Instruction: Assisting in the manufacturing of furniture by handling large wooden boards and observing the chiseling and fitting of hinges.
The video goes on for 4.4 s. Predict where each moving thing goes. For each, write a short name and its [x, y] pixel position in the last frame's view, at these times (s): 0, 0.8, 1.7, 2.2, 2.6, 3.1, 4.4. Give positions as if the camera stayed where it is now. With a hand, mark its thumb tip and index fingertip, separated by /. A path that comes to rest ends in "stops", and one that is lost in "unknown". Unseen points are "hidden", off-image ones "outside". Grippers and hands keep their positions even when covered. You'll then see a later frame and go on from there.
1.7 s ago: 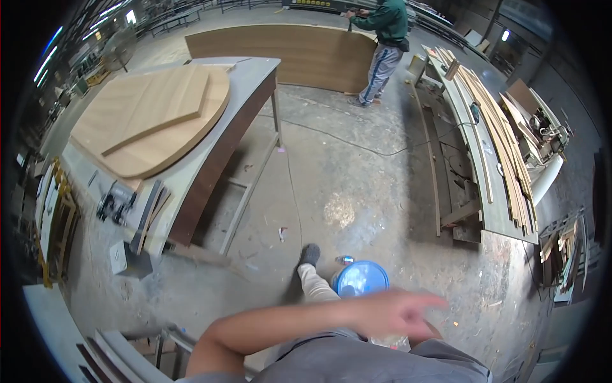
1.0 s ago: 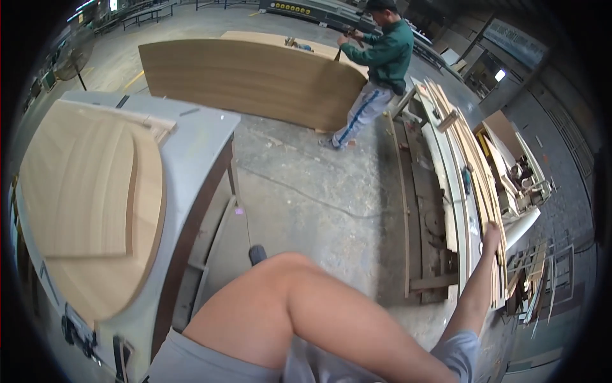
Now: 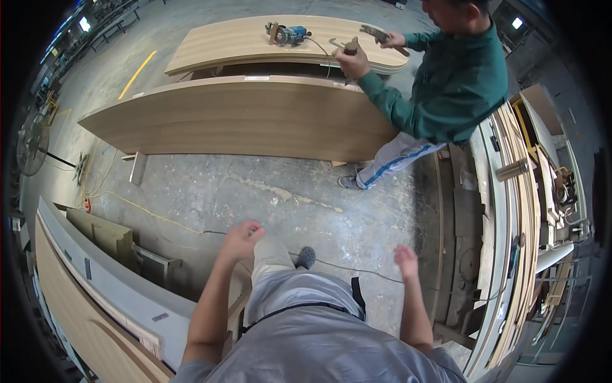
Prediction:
long wooden board with notched edge: [244, 117] [259, 130] [260, 134] [260, 133] [261, 131] [261, 132] [266, 130]
left hand: [262, 233]/[258, 229] [258, 94]/[260, 80] [262, 97]/[260, 90] [263, 97]/[259, 91] [263, 97]/[260, 91] [261, 99]/[258, 92] [259, 98]/[252, 91]
right hand: [399, 253]/[397, 250] [348, 221]/[346, 224] [329, 210]/[328, 211] [330, 212]/[328, 213] [330, 215]/[328, 216] [326, 218]/[325, 219] [315, 216]/[315, 220]

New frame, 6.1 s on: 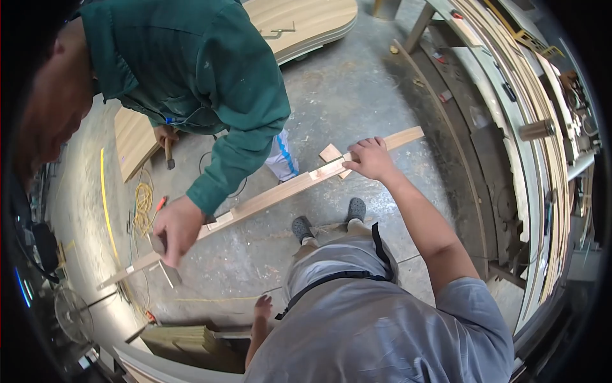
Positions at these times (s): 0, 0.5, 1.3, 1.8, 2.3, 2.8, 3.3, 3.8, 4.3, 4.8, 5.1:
long wooden board with notched edge: [228, 219] [237, 205] [301, 186] [269, 199] [238, 212] [228, 214] [227, 218] [228, 217] [226, 216] stops
left hand: [269, 299]/[269, 291] [307, 255]/[302, 249] [342, 163]/[335, 159] [337, 165]/[329, 163] [344, 182]/[342, 175] [331, 295]/[329, 297] [329, 276]/[327, 276] [331, 279]/[328, 277] [342, 316]/[340, 320] [380, 329]/[375, 321] [380, 324]/[375, 316]
right hand: [353, 160]/[358, 149] [363, 165]/[359, 149] [351, 156]/[346, 146] [349, 159]/[344, 151] [367, 156]/[360, 139] [349, 160]/[348, 144] stops

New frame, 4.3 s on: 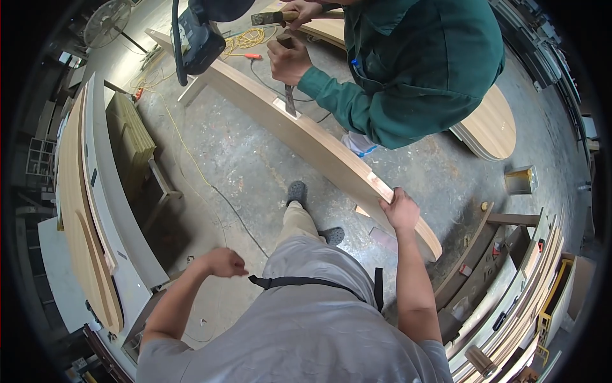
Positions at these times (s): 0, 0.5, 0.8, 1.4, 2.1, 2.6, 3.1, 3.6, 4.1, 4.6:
left hand: [247, 275]/[240, 275] [258, 315]/[260, 305] [262, 312]/[263, 303] [262, 311]/[267, 302] [261, 312]/[267, 302] [259, 315]/[266, 304] [238, 315]/[244, 304] [217, 318]/[221, 311] stops

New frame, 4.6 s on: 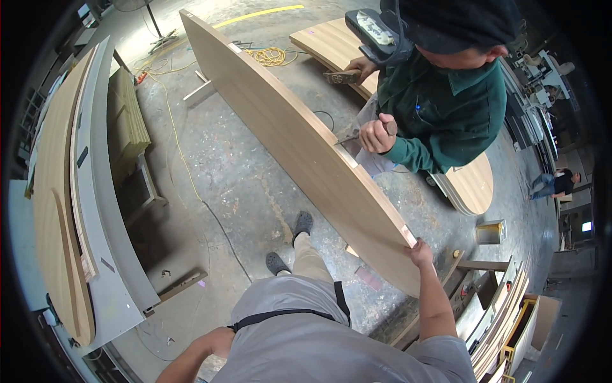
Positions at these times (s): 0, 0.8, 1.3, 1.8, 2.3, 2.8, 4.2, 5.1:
left hand: [239, 355]/[238, 346] [236, 358]/[236, 349] [234, 354]/[235, 346] [232, 351]/[234, 344] [231, 349]/[233, 339] [228, 349]/[230, 341] [232, 351]/[233, 343] [236, 352]/[236, 344]

